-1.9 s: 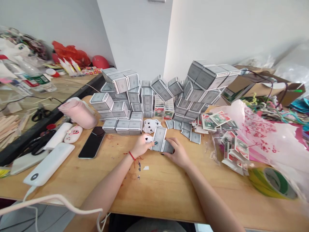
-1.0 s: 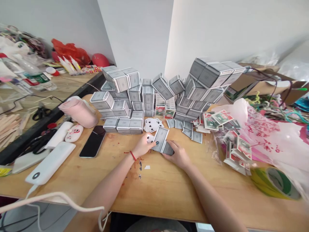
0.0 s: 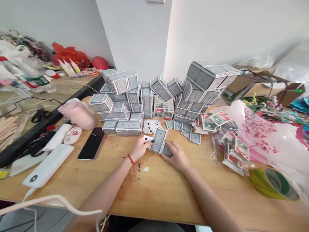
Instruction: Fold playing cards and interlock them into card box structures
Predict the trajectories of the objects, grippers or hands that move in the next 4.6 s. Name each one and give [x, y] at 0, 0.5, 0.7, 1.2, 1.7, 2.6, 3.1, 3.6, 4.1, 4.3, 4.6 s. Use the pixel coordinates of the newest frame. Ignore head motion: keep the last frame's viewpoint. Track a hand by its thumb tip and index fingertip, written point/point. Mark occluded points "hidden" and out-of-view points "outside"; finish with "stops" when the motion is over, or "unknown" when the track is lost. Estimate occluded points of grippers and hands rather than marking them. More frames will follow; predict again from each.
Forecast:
folded spade playing card: [148, 139] [150, 141] [151, 142] [151, 143] [151, 143] [150, 142] [151, 143] [152, 145] stops
left hand: [155, 141]/[155, 141] [151, 138]/[152, 141] [151, 139]/[149, 142] [151, 139]/[150, 143] [151, 138]/[151, 142] [147, 136]/[146, 139] [150, 139]/[148, 142] [152, 140]/[150, 145] stops

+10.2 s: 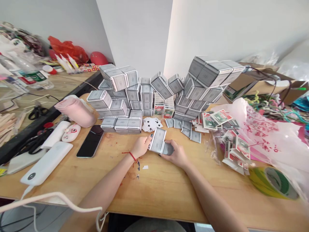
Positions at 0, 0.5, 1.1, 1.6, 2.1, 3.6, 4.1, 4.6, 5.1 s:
gray folded playing-card assembly: [160, 142] [160, 141] [159, 141] [158, 135] [159, 151] [151, 149] [151, 150] [152, 151] [150, 148]
folded spade playing card: [150, 142] [150, 141] [149, 134] [158, 138] [167, 143] [162, 150] [162, 151] [162, 151] [162, 148]
left hand: [152, 137]/[147, 146] [151, 138]/[147, 146] [149, 134]/[149, 133] [151, 136]/[153, 132] [153, 142]/[154, 141] [149, 135]/[153, 137] [151, 137]/[154, 138] [152, 138]/[155, 139] [149, 135]/[153, 137]
right hand: [162, 155]/[165, 144] [162, 154]/[165, 142] [163, 147]/[163, 150] [167, 144]/[164, 139] [168, 143]/[166, 141] [163, 147]/[165, 151] [163, 146]/[165, 153] [163, 146]/[164, 153] [162, 149]/[164, 153]

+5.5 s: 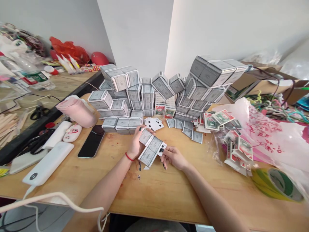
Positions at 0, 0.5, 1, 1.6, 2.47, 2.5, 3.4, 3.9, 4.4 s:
left hand: [143, 131]/[147, 129] [145, 131]/[145, 130] [146, 132]/[145, 130] [148, 134]/[147, 131] [159, 147]/[159, 145] [159, 147]/[159, 145] [164, 155]/[165, 150] [164, 155]/[167, 150] [164, 156]/[167, 153]

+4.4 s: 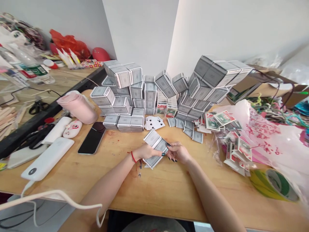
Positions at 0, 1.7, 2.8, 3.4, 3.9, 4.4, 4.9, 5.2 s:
gray folded playing-card assembly: [155, 148] [163, 139] [158, 133] [155, 127] [156, 126] [159, 130] stops
four of spades playing card: hidden hidden [177, 127] [162, 140] [163, 139] [166, 142] stops
left hand: [165, 155]/[168, 151] [156, 139]/[150, 134] [148, 134]/[149, 129] [147, 134]/[148, 127] [149, 135]/[149, 129] [153, 138]/[154, 132] stops
right hand: [167, 146]/[167, 153] [164, 127]/[164, 129] [180, 136]/[181, 138] [168, 147]/[167, 149] [170, 145]/[169, 149] stops

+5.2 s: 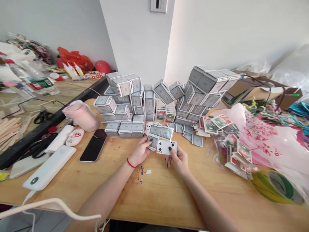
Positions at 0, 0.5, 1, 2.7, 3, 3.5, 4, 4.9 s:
gray folded playing-card assembly: [159, 134] [160, 134] [160, 134] [164, 139] [166, 140] [167, 141] [162, 137] [163, 139]
left hand: [153, 142]/[154, 136] [155, 143]/[156, 138] [156, 143]/[157, 137] [159, 147]/[160, 141] [161, 149]/[162, 143] [162, 149]/[162, 145] [160, 149]/[158, 143] [160, 150]/[159, 146]
right hand: [171, 149]/[170, 153] [171, 148]/[170, 150] [172, 148]/[171, 150] [165, 150]/[161, 161] [164, 151]/[160, 163] [163, 151]/[162, 159] [166, 148]/[166, 152] [165, 150]/[164, 153]

